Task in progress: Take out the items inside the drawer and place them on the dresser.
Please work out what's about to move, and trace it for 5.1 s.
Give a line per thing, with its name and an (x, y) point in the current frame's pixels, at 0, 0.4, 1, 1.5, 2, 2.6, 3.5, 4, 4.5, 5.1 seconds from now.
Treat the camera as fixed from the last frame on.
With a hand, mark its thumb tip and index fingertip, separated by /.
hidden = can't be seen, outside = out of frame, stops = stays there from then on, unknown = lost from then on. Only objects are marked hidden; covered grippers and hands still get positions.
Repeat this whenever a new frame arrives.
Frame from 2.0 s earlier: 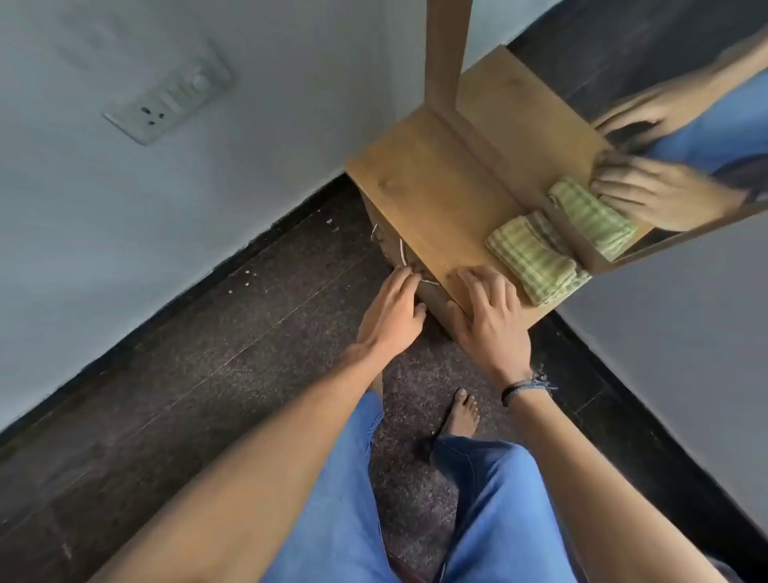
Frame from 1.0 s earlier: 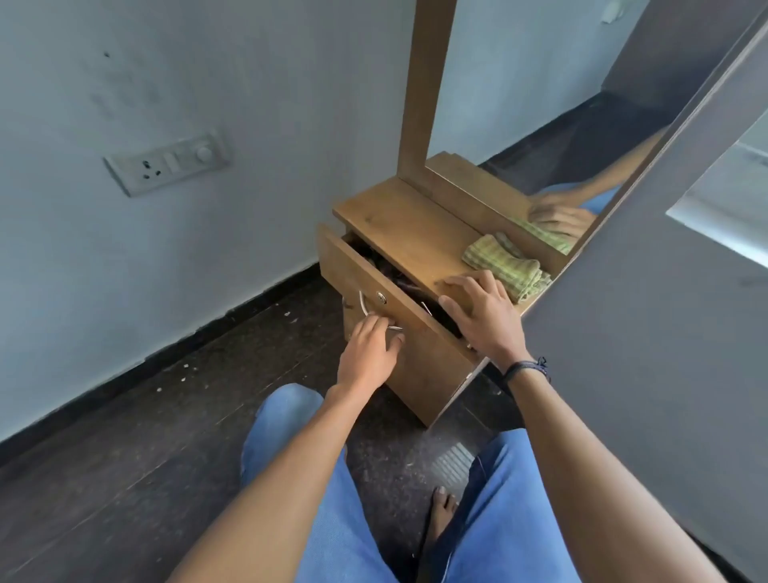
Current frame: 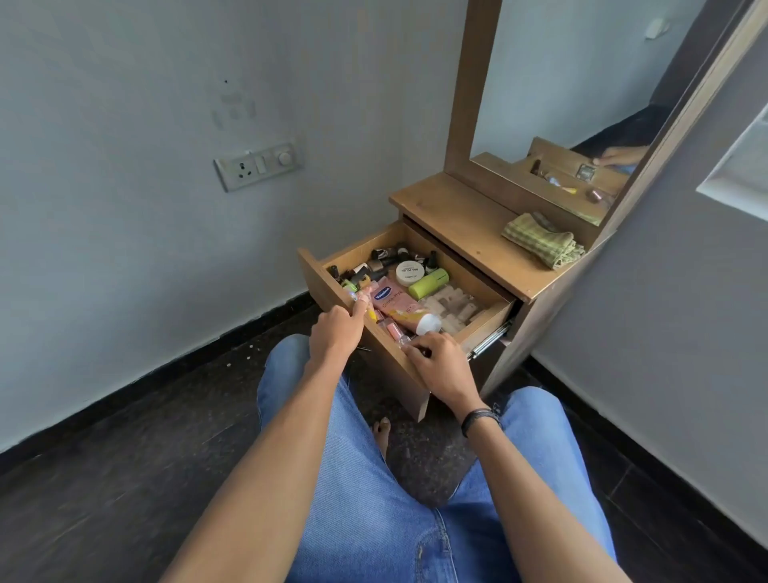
clear plastic compartment box: (454, 308) (454, 308) (454, 308) (454, 308) (454, 308) (459, 296) (433, 266) (430, 248) (438, 197) (446, 183)
left hand: (361, 296)/(341, 319) (362, 304)/(359, 299) (370, 305)/(380, 304) (433, 298)/(426, 290) (431, 306)/(416, 304) (439, 296)/(427, 286) (395, 260)/(397, 256) (393, 249)/(394, 243) (403, 262)/(397, 249) (409, 269)/(406, 258)
right hand: (409, 340)/(405, 344) (409, 341)/(403, 346) (407, 344)/(403, 349) (452, 331)/(451, 335) (451, 332)/(455, 325) (450, 329)/(453, 323) (430, 308)/(465, 273) (421, 287)/(448, 249) (434, 219)/(458, 194) (441, 206)/(464, 191)

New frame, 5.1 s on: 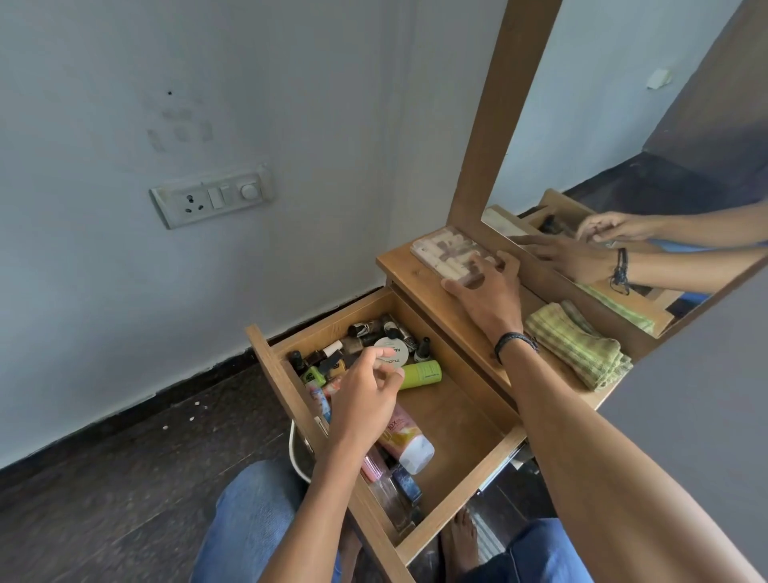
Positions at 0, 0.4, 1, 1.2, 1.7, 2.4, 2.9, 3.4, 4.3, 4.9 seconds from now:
pink Vaseline tube: (401, 433) (401, 433) (401, 433) (401, 433) (401, 433) (399, 435) (406, 405) (465, 256) (467, 247) (471, 241)
left hand: (399, 371)/(395, 354) (401, 371)/(397, 355) (400, 371)/(395, 355) (401, 370)/(396, 355) (379, 372)/(387, 356) (389, 379)/(385, 356) (359, 340)/(365, 339) (371, 352)/(358, 335) (405, 378)/(392, 350) (397, 393)/(401, 360)
right hand: (444, 280)/(473, 258) (444, 276)/(472, 258) (450, 290)/(491, 263) (445, 321)/(469, 289) (448, 419)/(442, 401) (395, 449)/(414, 412) (418, 434)/(441, 400) (479, 280)/(503, 266) (484, 270)/(507, 250) (490, 268)/(506, 247)

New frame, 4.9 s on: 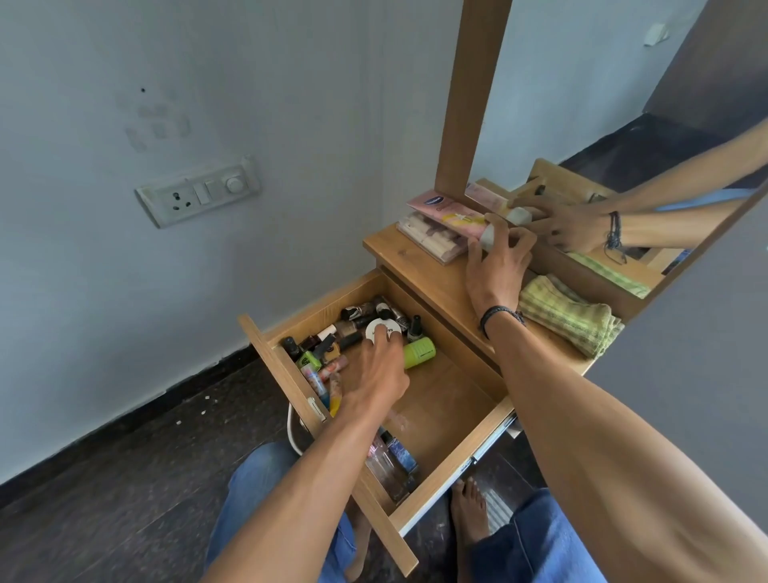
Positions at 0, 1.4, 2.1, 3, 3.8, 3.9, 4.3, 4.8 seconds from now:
lime green bottle: (412, 355) (460, 254) (474, 241) stops
round white jar: (383, 331) (383, 331) (383, 331) (383, 331) (383, 331) (380, 335) (379, 347) (472, 285)
left hand: (391, 372)/(394, 340) (471, 253)/(455, 228) (454, 264)/(454, 257) (376, 354)/(374, 330) (354, 359)/(350, 324) (354, 357)/(349, 325) (352, 353)/(345, 321) (356, 354)/(353, 318)
right hand: (475, 242)/(490, 219) (504, 248)/(503, 235) (492, 249)/(488, 245) (502, 252)/(493, 245) (383, 353)/(390, 334) (380, 354)/(386, 338) (387, 353)/(386, 343) (461, 295)/(477, 285)

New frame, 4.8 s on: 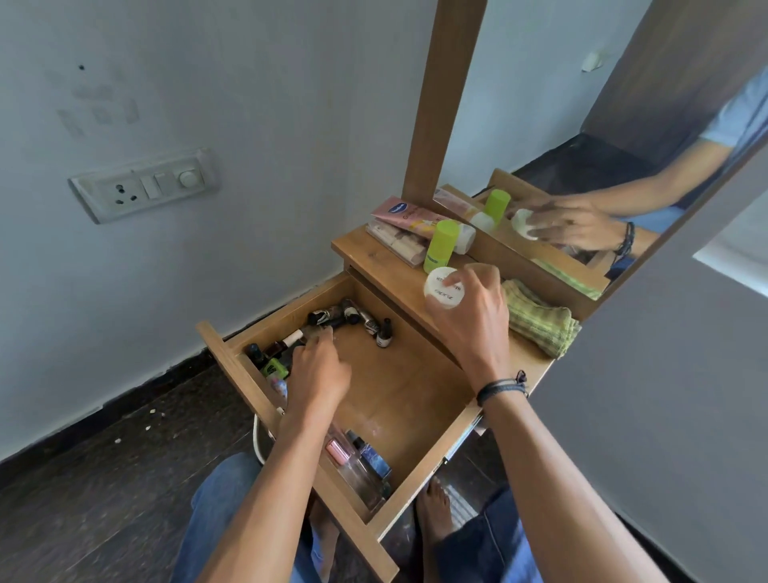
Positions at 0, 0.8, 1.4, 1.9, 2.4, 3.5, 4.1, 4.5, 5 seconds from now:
round white jar: (444, 287) (465, 263) stops
white nail polish bottle with black cap: (384, 333) (384, 333) (384, 333) (384, 333) (384, 333) (378, 339) (376, 344) stops
left hand: (327, 358)/(323, 322) (340, 356)/(330, 323) (343, 356)/(332, 324) (345, 356)/(334, 325) (346, 356)/(335, 325) (332, 372)/(333, 353) (333, 369)/(332, 348) (333, 367)/(332, 347) (327, 373)/(329, 352)
right hand: (433, 297)/(448, 287) (477, 278)/(478, 262) (473, 281)/(469, 270) (474, 280)/(471, 268) (475, 275)/(471, 268) (380, 347)/(372, 319) (366, 352)/(374, 320) (366, 354)/(365, 340) (371, 355)/(371, 352)

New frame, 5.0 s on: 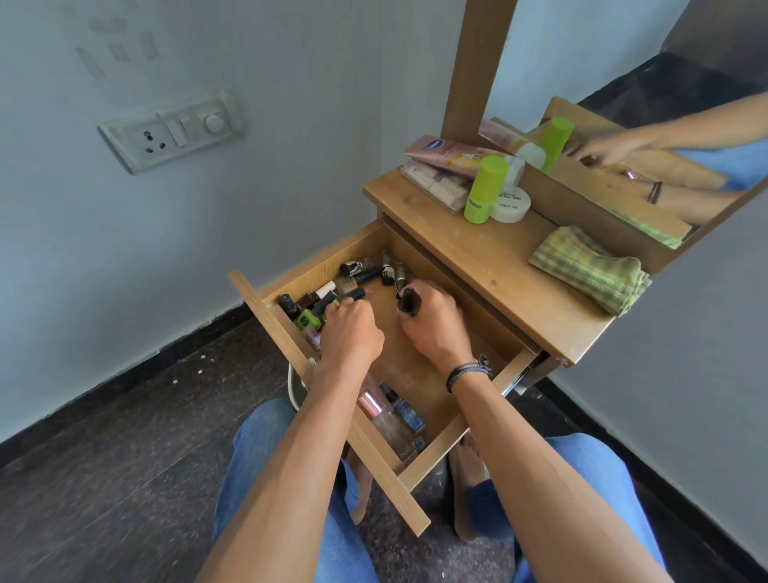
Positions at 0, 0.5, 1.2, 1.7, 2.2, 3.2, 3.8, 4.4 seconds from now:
white nail polish bottle with black cap: (408, 303) (478, 246) (500, 213) (500, 205) stops
lip balm with red base: hidden hidden hidden hidden hidden (395, 330) (397, 321) (317, 277)
lip balm with yellow base: hidden hidden hidden (366, 374) (394, 375) (412, 352) (409, 328) (332, 278)
left hand: (360, 326)/(361, 305) (358, 330)/(362, 314) (361, 333)/(359, 316) (361, 316)/(376, 295) (376, 308)/(386, 306) (412, 324)/(414, 304) (414, 332)/(421, 300) (331, 273)/(322, 240)
right hand: (404, 309)/(405, 305) (469, 253)/(480, 233) (505, 237)/(515, 218) (500, 234)/(495, 230) (400, 386)/(404, 364) (419, 352)/(421, 344) (442, 337)/(445, 320) (381, 351)/(382, 340)

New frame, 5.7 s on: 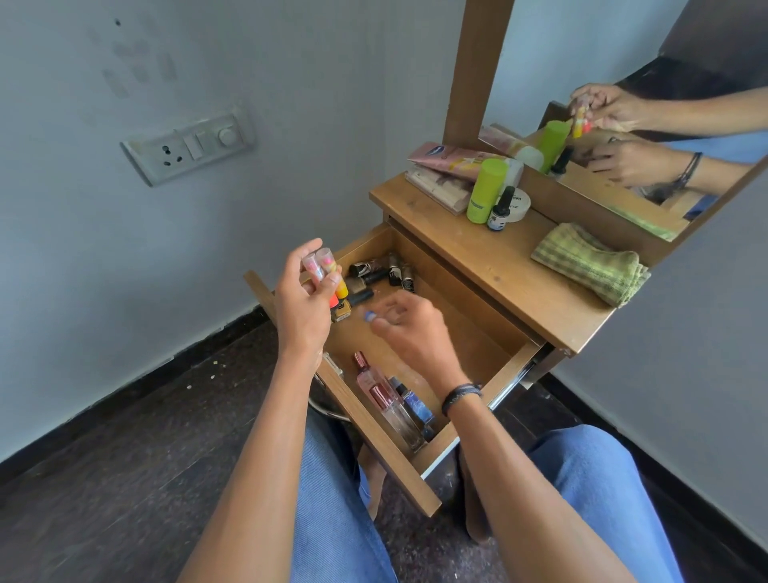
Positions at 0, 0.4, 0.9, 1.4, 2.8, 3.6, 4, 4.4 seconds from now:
lip balm with red base: (320, 279) (404, 238) (451, 206) (453, 206) (460, 212) (470, 209) stops
lip balm with yellow base: (332, 273) (417, 240) (464, 207) (464, 209) (476, 217) (482, 213) stops
lip balm with blue base: (374, 317) (492, 234) (501, 224) (511, 223) (490, 219) (494, 216) (495, 212) (499, 206)
left hand: (336, 274)/(321, 241) (418, 244)/(415, 210) (465, 219)/(463, 186) (467, 219)/(463, 185) (462, 238)/(458, 177) (462, 229)/(461, 198) (471, 226)/(466, 201) (358, 268)/(367, 253)
right hand: (369, 315)/(374, 311) (481, 239)/(500, 215) (495, 232)/(511, 205) (504, 232)/(515, 202) (494, 236)/(499, 208) (505, 236)/(505, 225) (496, 233)/(497, 226) (496, 235)/(489, 235)

